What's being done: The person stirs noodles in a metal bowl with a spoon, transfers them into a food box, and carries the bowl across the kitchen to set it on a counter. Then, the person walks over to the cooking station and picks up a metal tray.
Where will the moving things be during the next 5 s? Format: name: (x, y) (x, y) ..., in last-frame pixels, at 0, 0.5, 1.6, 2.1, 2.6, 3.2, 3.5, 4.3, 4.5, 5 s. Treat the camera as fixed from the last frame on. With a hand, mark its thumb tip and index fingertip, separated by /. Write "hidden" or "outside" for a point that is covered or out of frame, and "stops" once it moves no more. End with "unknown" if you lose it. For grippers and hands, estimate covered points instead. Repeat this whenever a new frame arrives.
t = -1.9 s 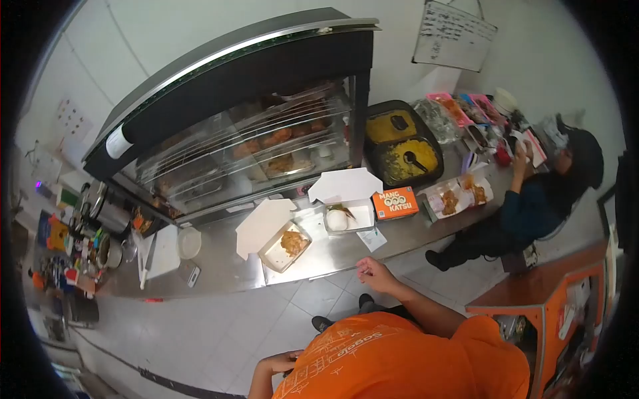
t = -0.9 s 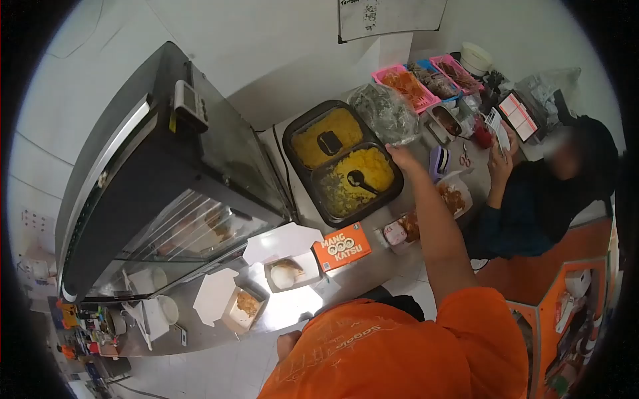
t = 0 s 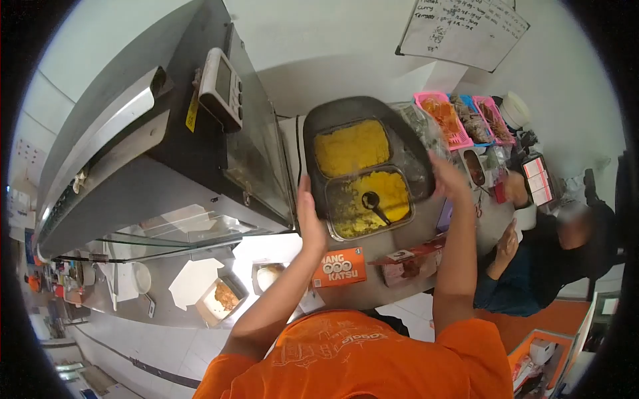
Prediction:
black mesh food cover: (365, 158) (341, 105) stops
black serving scoop: (373, 203) (369, 202) (358, 200) (346, 225) (363, 216) (419, 270) (429, 267) (381, 195) (375, 202) (346, 227)
left hand: (303, 189)/(303, 174) (331, 197)/(322, 197) (339, 203)/(343, 204) (329, 206)/(336, 205) (322, 212)/(333, 211) (308, 255)/(323, 246) (308, 261)/(323, 251) (334, 214)/(349, 217) (329, 219)/(342, 221) (329, 219)/(347, 218)
right hand: (435, 147)/(425, 158) (375, 207)/(380, 204) (355, 214)/(357, 214) (350, 232)/(351, 231) (374, 218)/(375, 223) (426, 280)/(425, 282) (427, 283)/(432, 281) (377, 211)/(378, 210) (367, 219)/(367, 217) (348, 230)/(352, 230)

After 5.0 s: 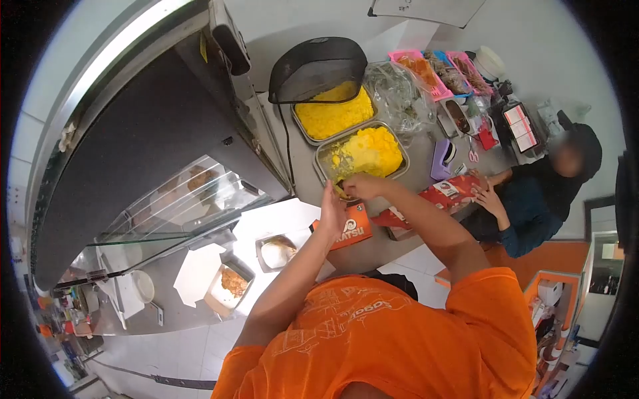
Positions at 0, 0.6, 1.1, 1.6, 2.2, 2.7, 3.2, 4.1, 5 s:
black mesh food cover: (318, 70) (318, 70) (318, 70) (318, 70) (318, 71) (337, 76) (350, 144) stops
black serving scoop: (341, 188) (397, 163) (451, 198) (397, 157) (340, 156) (340, 156) (340, 156) hidden hidden
left hand: (328, 176)/(345, 175) (310, 212)/(331, 200) (248, 267)/(272, 246) (254, 323)/(252, 307) (257, 336)/(257, 331) (267, 355)/(265, 351) (251, 337)/(251, 332) (250, 333)/(248, 329) (280, 390)/(281, 386)
right hand: (347, 188)/(350, 188) (420, 167)/(415, 173) (464, 209)/(464, 209) (412, 164)/(414, 169) (348, 88)/(340, 93) (392, 84)/(386, 89) (413, 165)/(407, 170) (304, 319)/(300, 310) (217, 338)/(209, 328)

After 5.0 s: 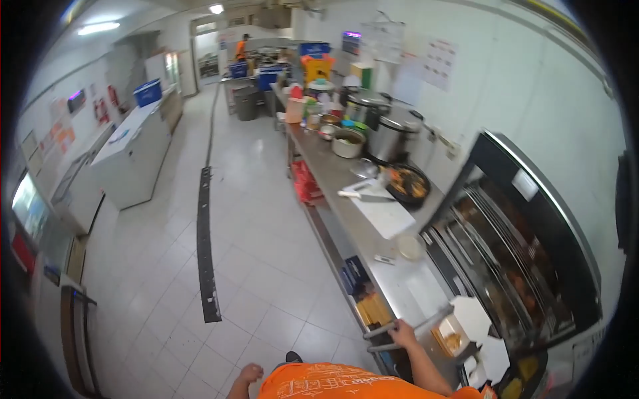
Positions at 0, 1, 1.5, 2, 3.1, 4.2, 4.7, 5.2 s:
metal bowl of noodles: hidden hidden hidden hidden (195, 70) (190, 83) (171, 108) (214, 114)
left hand: (262, 368)/(262, 367) (221, 299)/(217, 305) (212, 252)/(209, 256) (196, 195)/(196, 199) (172, 156)/(172, 160) (191, 132)/(190, 132) (186, 124)/(184, 128) (232, 150)/(235, 153)
right hand: (389, 328)/(396, 320) (279, 211)/(280, 212) (239, 146)/(238, 149) (255, 128)/(257, 129) (203, 92)/(204, 93) (202, 94)/(202, 93) (178, 125)/(177, 125) (209, 153)/(208, 154)

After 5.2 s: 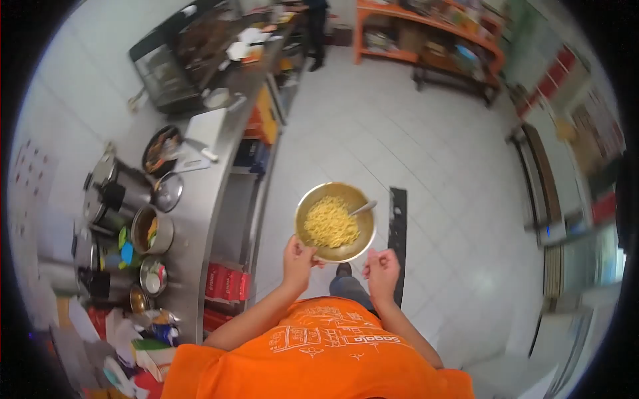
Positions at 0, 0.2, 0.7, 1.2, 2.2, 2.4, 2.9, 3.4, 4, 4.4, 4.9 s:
metal bowl of noodles: (335, 221) (255, 170) (233, 77) (230, 44) (233, 35) (232, 34) (223, 41) (225, 39) stops
metal spoon: (361, 209) (361, 209) (272, 119) (253, 63) (244, 65) (240, 57) (243, 64) (242, 65) (251, 65) (239, 60) (245, 66)
left hand: (313, 245)/(310, 235) (259, 220)/(256, 209) (247, 139)/(244, 133) (242, 85)/(241, 83) (241, 70)/(240, 72) stops
right hand: (365, 251)/(367, 257) (315, 181)/(319, 167) (271, 104)/(274, 105) (250, 50)/(250, 50) (246, 55)/(244, 57) (241, 48)/(239, 49) (243, 52)/(241, 55) (241, 54)/(239, 56) (248, 54)/(246, 56) (237, 52)/(238, 55) (245, 56)/(243, 58)

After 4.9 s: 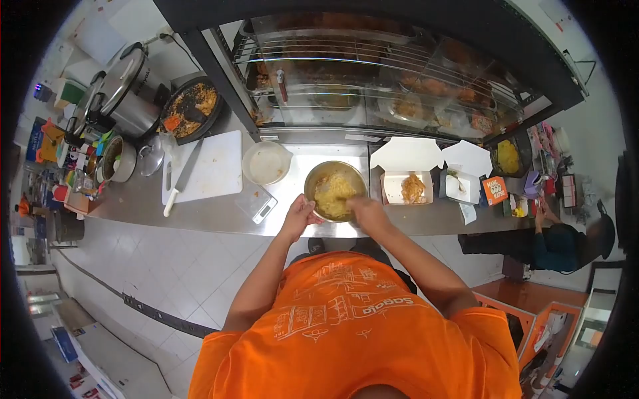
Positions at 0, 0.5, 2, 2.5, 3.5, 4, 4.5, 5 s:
metal spoon: (342, 199) (342, 188) (348, 202) (350, 195) (354, 185) (341, 211) (362, 190) (353, 196)
left hand: (313, 198)/(313, 200) (314, 202)/(316, 201) (323, 207)/(319, 210) (321, 204)/(318, 208) (319, 204)/(317, 206) (317, 206)/(315, 206) (317, 205)/(314, 206) (320, 202)/(318, 203)
right hand: (353, 203)/(348, 199) (351, 188)/(346, 191) (368, 190)/(359, 197) (360, 192)/(354, 196) (368, 183)/(361, 186) (351, 206)/(349, 209) (369, 183)/(372, 185) (362, 193)/(359, 195)

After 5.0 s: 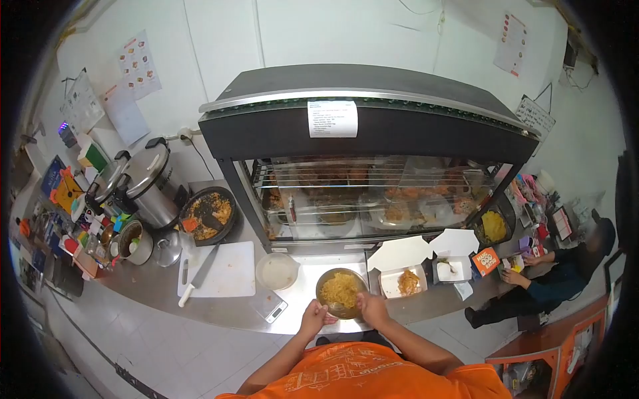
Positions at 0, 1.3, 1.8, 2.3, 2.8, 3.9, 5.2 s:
metal spoon: (354, 295) (354, 307) (362, 302) (359, 294) (360, 282) (355, 292) (345, 305)
right hand: (362, 292)/(359, 294) (352, 310)/(356, 311) (369, 303)/(373, 303) (365, 300)/(367, 303) (369, 289)/(372, 287) (362, 299)/(363, 301) (357, 303)/(360, 304)

